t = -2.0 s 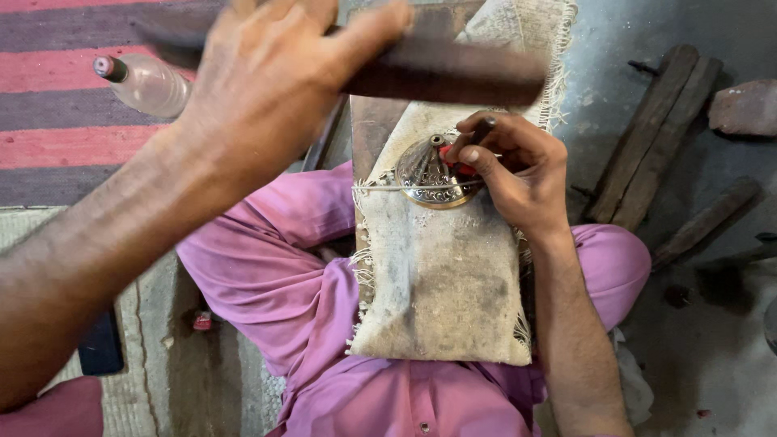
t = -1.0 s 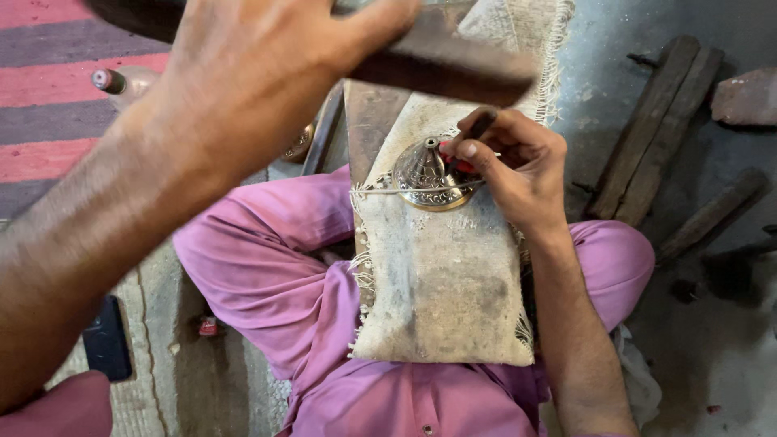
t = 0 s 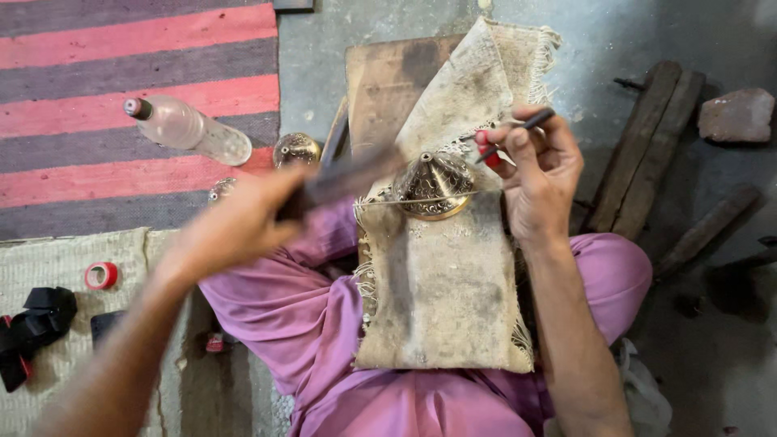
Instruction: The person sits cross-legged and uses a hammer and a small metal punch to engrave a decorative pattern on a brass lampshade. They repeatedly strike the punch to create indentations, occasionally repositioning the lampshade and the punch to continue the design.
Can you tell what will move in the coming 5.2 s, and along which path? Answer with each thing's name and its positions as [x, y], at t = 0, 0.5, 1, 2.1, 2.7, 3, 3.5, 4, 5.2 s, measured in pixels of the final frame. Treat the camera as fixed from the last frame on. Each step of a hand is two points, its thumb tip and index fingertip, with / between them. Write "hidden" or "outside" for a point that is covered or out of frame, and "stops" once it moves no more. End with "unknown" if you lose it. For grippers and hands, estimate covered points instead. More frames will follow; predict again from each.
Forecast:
dark wooden mallet stick: [303, 197] [307, 287] [307, 287] [318, 277] [295, 148] [303, 146] [279, 144] [320, 137] [274, 121]
small metal punch: [515, 134] [544, 150] [572, 192] [444, 165] [447, 165] [445, 163] [447, 167] [448, 164] [460, 162]
left hand: [310, 229]/[322, 181] [455, 216]/[412, 135] [458, 213]/[428, 138] [325, 303]/[335, 270] [308, 156]/[325, 90] [302, 137]/[346, 89] [304, 140]/[344, 84] [320, 145]/[341, 77] [314, 115]/[356, 77]
right hand: [519, 130]/[519, 116] [544, 145]/[552, 130] [573, 191]/[583, 175] [432, 171]/[435, 148] [437, 171]/[443, 148] [433, 173]/[443, 145] [435, 173]/[444, 147] [437, 171]/[446, 148] [446, 174]/[454, 147]

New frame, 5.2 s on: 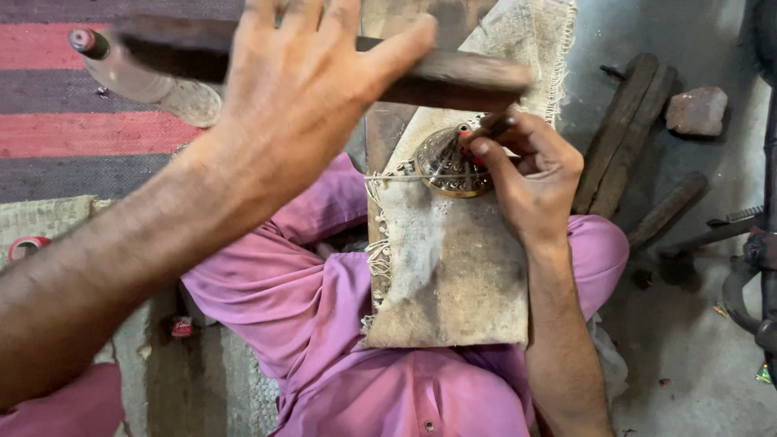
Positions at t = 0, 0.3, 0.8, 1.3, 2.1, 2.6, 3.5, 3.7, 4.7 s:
dark wooden mallet stick: [325, 64] [380, 90] [439, 46] [369, 68] [417, 64] [379, 53] [384, 62] [399, 66] [438, 42]
left hand: [362, 64]/[425, 21] [357, 114]/[410, 27] [388, 99]/[434, 13] [370, 73]/[436, 11] [362, 58]/[440, 12] [365, 53]/[431, 19] [346, 83]/[397, 7] [354, 106]/[385, 23] [380, 61]/[453, 2]

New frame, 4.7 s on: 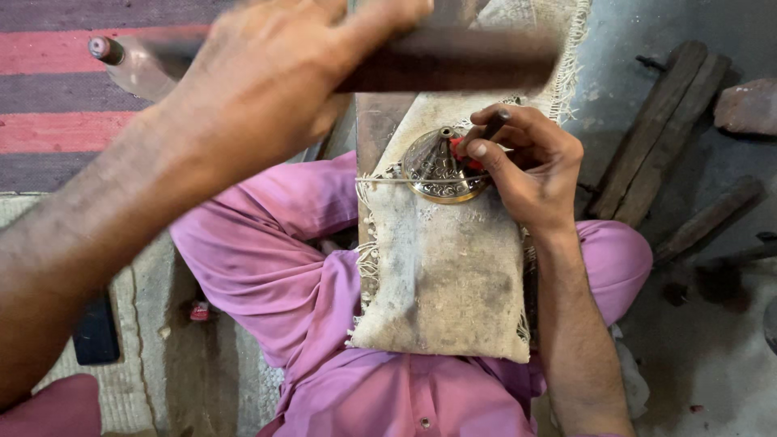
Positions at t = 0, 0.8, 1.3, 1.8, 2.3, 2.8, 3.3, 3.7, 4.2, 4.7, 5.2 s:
dark wooden mallet stick: [358, 61] [334, 45] [380, 38] [355, 33] [288, 45] [323, 251] [319, 275] stops
small metal punch: [488, 131] [487, 130] [489, 119] [489, 124] [517, 110] [620, 133] hidden hidden hidden hidden hidden
conical engraved brass lampshade: [444, 166] [444, 166] [444, 166] [444, 166] [444, 166] [444, 166] [457, 162] [456, 165] [448, 156] [448, 161] [425, 170]
left hand: [345, 69]/[412, 6] [349, 62]/[411, 6] [351, 74]/outside [352, 63]/outside [322, 66]/[379, 10] [349, 264]/[356, 209] [491, 196]/[452, 114] [445, 217]/[471, 129] [441, 208]/[464, 117] [432, 190]/[422, 163] [391, 208]/[388, 187]
right hand: [474, 141]/[481, 118] [475, 141]/[478, 119] [478, 129]/[482, 108] [474, 134]/[479, 115] [517, 108]/[518, 92] [612, 124]/[619, 116] [557, 150]/[559, 136] [554, 146]/[558, 133] [551, 140]/[565, 118] [549, 155]/[561, 137] [557, 161]/[567, 141]

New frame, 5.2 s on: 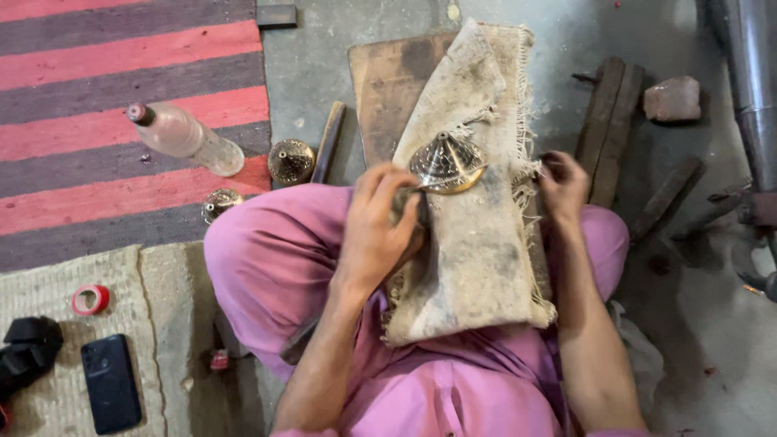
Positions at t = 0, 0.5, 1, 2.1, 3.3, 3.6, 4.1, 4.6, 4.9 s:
dark wooden mallet stick: [346, 295] [341, 267] [348, 147] [336, 117] [340, 110] [341, 104] [364, 101] [355, 108] [339, 113]
small metal punch: hidden [479, 155] [453, 152] [450, 157] [445, 160] [453, 152] stops
left hand: [415, 204]/[411, 186] [352, 292]/[347, 264] [350, 188]/[334, 136] [318, 116]/[364, 79] [317, 105]/[363, 74] [318, 117]/[354, 64] [327, 104]/[369, 62] [332, 132]/[351, 74] [338, 120]/[371, 65]
right hand: [535, 161]/[540, 144] [473, 164]/[476, 145] [446, 164]/[448, 142] stops

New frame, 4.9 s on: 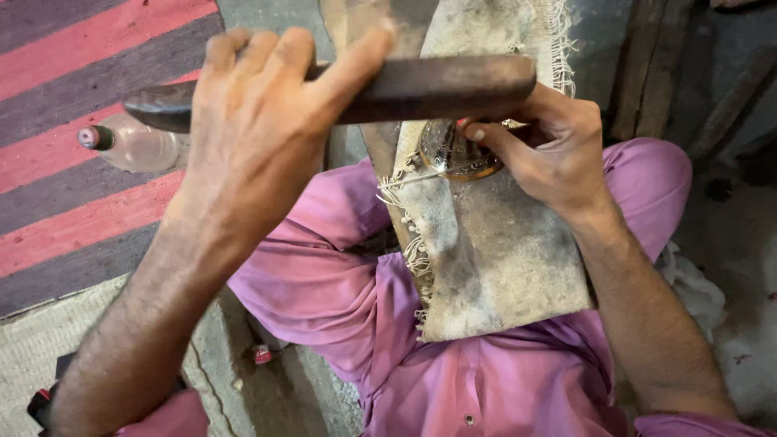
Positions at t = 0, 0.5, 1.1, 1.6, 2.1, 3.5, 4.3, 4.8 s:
dark wooden mallet stick: [330, 95] [381, 61] [373, 52] [366, 57] [378, 45] [394, 27] [394, 32] [351, 48]
small metal punch: [489, 111] [485, 113] [479, 111] [494, 93] [492, 101] [491, 97] [488, 97] [484, 99]
left hand: [331, 99]/[363, 12] [332, 97]/[375, 13] [327, 82]/outside [328, 94]/outside [339, 78]/outside [333, 65]/outside [343, 75]/outside [342, 52]/outside

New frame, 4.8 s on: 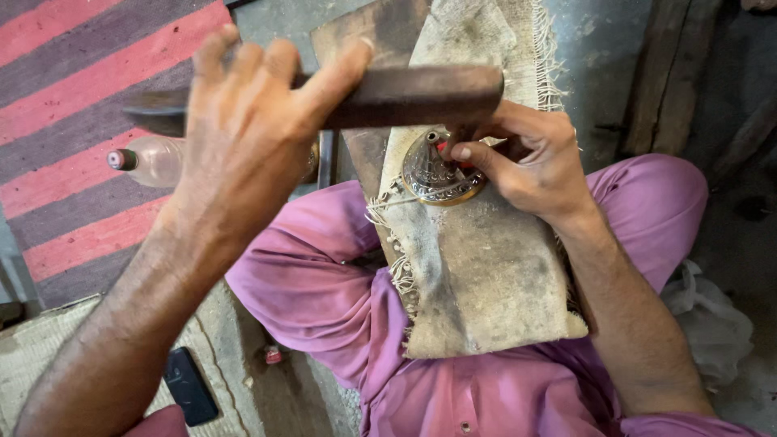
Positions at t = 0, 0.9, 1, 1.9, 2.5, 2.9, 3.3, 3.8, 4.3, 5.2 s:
dark wooden mallet stick: [316, 103] [359, 51] [305, 99] [342, 94] [333, 84] [341, 78] [336, 70] [379, 9] [331, 84] [361, 300]
small metal punch: [464, 135] [466, 127] [467, 124] [468, 123] [467, 124] [464, 128] [467, 124] [470, 112] [464, 108] [543, 76]
conical engraved brass lampshade: [442, 168] [442, 168] [442, 168] [442, 168] [442, 168] [442, 168] [442, 168] [442, 168] [442, 168] [459, 155]
left hand: [311, 103]/[360, 34] [298, 83]/[356, 22] [299, 89]/[352, 30] [325, 123]/[362, 33] [321, 113]/[370, 21] [339, 101]/[374, 15] [324, 81]/[377, 15] [353, 89]/outside [318, 102]/[353, 23] [470, 163]/[432, 118]
right hand: [461, 152]/[456, 131] [461, 145]/[458, 125] [462, 141]/[457, 121] [462, 145]/[458, 121] [463, 145]/[457, 120] [463, 146]/[457, 122] [464, 143]/[455, 121] [466, 134]/[457, 112] [467, 126]/[456, 107] [541, 73]/[542, 54]

